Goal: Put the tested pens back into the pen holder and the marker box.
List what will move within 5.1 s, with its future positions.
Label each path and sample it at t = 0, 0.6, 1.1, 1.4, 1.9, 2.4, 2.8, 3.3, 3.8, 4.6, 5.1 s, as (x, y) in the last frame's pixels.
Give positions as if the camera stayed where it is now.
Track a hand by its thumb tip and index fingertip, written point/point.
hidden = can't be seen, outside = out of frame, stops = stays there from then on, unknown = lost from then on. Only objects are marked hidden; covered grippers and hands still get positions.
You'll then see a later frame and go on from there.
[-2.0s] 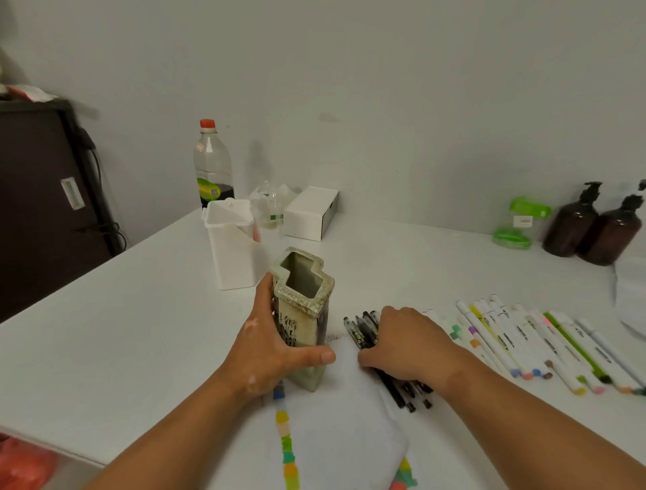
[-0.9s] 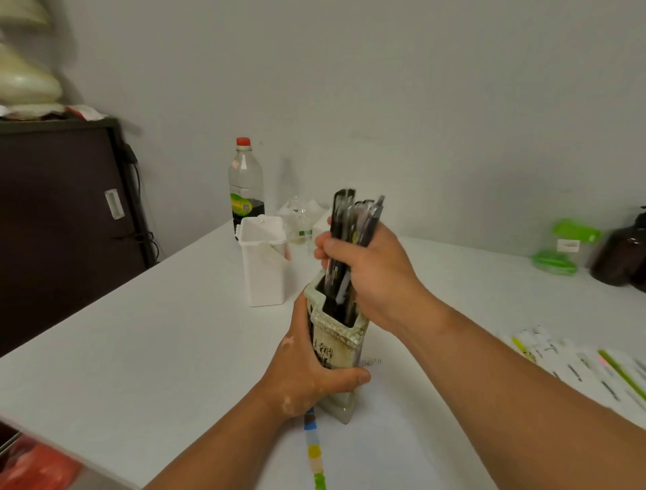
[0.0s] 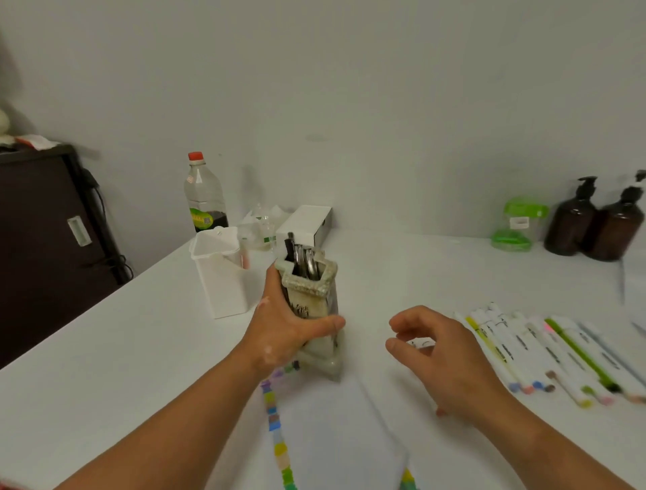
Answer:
ceramic pen holder: (312, 315) (384, 259) (357, 246) stops
white plastic marker box: (221, 273) (221, 273) (221, 273) (221, 273) (220, 272) (271, 268) (374, 318) (355, 313) (353, 295) (357, 307) (339, 306)
bunch of white markers with coral, purple and yellow ends: (413, 337) (413, 337) (413, 337) (413, 337) (413, 337) (413, 337) (413, 337) (425, 364) (430, 375) (394, 238) (355, 285)
left hand: (342, 324)/(307, 268) (386, 268)/(358, 230) (361, 269)/(330, 246) (247, 332)/(238, 327) (236, 286)/(194, 249) (292, 276)/(264, 241) (397, 345)/(357, 278) (375, 345)/(338, 276) (365, 344)/(332, 266) (378, 349)/(351, 259) (378, 334)/(364, 274)
right hand: (386, 341)/(391, 328) (401, 346)/(403, 335) (397, 354)/(401, 346) (392, 374)/(393, 366) (383, 386)/(381, 375) (389, 373)/(393, 366) (451, 350)/(460, 337) (401, 363)/(435, 352) (400, 362)/(413, 349) (350, 244)/(351, 244) (328, 278)/(331, 282)

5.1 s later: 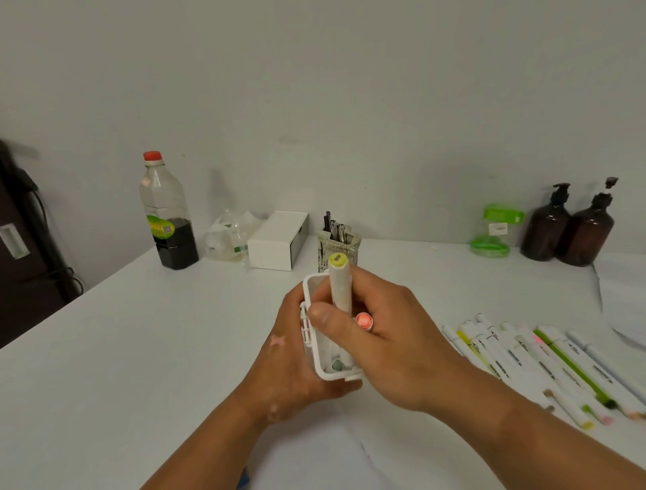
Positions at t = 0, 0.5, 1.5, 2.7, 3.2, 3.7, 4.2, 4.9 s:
white plastic marker box: (325, 331) (347, 329) (384, 333) (370, 319) (369, 327) (362, 322) (376, 320) (395, 328)
bunch of white markers with coral, purple and yellow ends: (344, 308) (411, 372) stops
bunch of white markers with yellow, green and purple bands: (474, 348) (477, 358) (480, 373) (496, 354) (395, 268) (388, 287) (411, 353) (411, 353)
bunch of white markers with blue and brown ends: (520, 364) (520, 364) (520, 364) (520, 364) (520, 364) (520, 364) (520, 364) (502, 361)
left hand: (370, 361)/(354, 294) (369, 379)/(332, 287) (404, 385)/(372, 286) (386, 371)/(358, 276) (402, 369)/(370, 274) (400, 366)/(368, 276) (392, 371)/(365, 274) (411, 380)/(385, 282)
right hand: (315, 306)/(317, 307) (376, 300)/(377, 327) (470, 359)/(485, 349) (456, 344)/(471, 343) (351, 268)/(367, 263) (348, 295)/(362, 272) (399, 264)/(385, 287) (476, 367)/(517, 359)

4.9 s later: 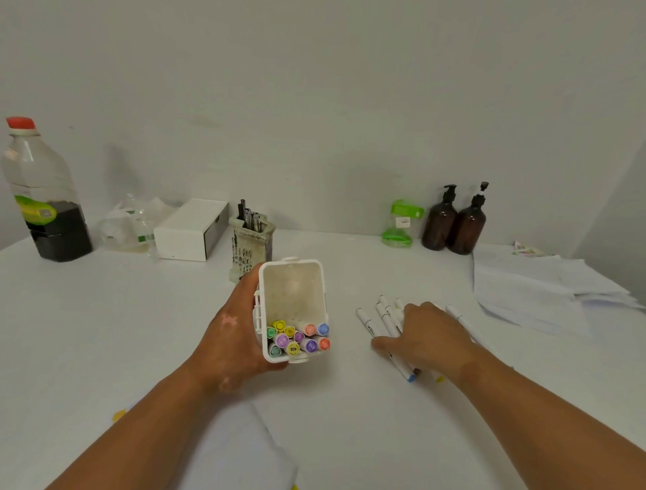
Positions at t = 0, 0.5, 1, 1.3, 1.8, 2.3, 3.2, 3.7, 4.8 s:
white plastic marker box: (293, 309) (291, 310) (291, 310) (287, 311) (276, 308) (285, 303) (286, 303) (285, 302) (297, 310)
bunch of white markers with blue and brown ends: (392, 333) (379, 327) (388, 254) (324, 219) (282, 250) (383, 190) (294, 310) stops
bunch of white markers with one green marker: (464, 323) (464, 323) (464, 323) (464, 323) (464, 323) (464, 323) (464, 323) (464, 323) (452, 338)
white marker with brown end: hidden hidden hidden (357, 170) (269, 228) (363, 341) (363, 341) (373, 228) (311, 304)
right hand: (372, 342)/(405, 332) (371, 338)/(388, 321) (359, 271)/(363, 257) (280, 242)/(286, 232) (250, 256)/(263, 261) (364, 161)/(348, 193) (357, 291)/(369, 300) (394, 229)/(383, 227) (423, 322)/(459, 346)

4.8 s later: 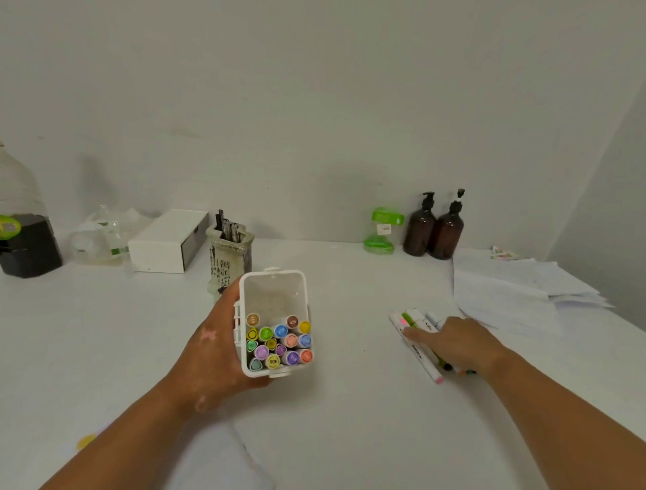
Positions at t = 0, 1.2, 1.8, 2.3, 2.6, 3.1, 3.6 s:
white plastic marker box: (274, 322) (271, 326) (270, 321) (270, 318) (270, 320) (266, 315) (301, 285)
bunch of white markers with one green marker: (432, 343) (367, 203) (265, 291) (273, 302) stops
white marker with pink band: (414, 338) (345, 176) (240, 246) (319, 235) (295, 279) (242, 292) hidden
left hand: (281, 374)/(262, 288) (285, 378)/(261, 280) (283, 365)/(261, 286) (282, 368)/(259, 284) (286, 368)/(260, 277) (278, 365)/(254, 287) (309, 298)/(301, 259)
right hand: (403, 329)/(439, 351) (323, 216)/(327, 184) (242, 270)/(237, 242) (320, 238)/(310, 234) (278, 279)/(281, 278) (324, 273)/(330, 289) (347, 342)/(349, 348)

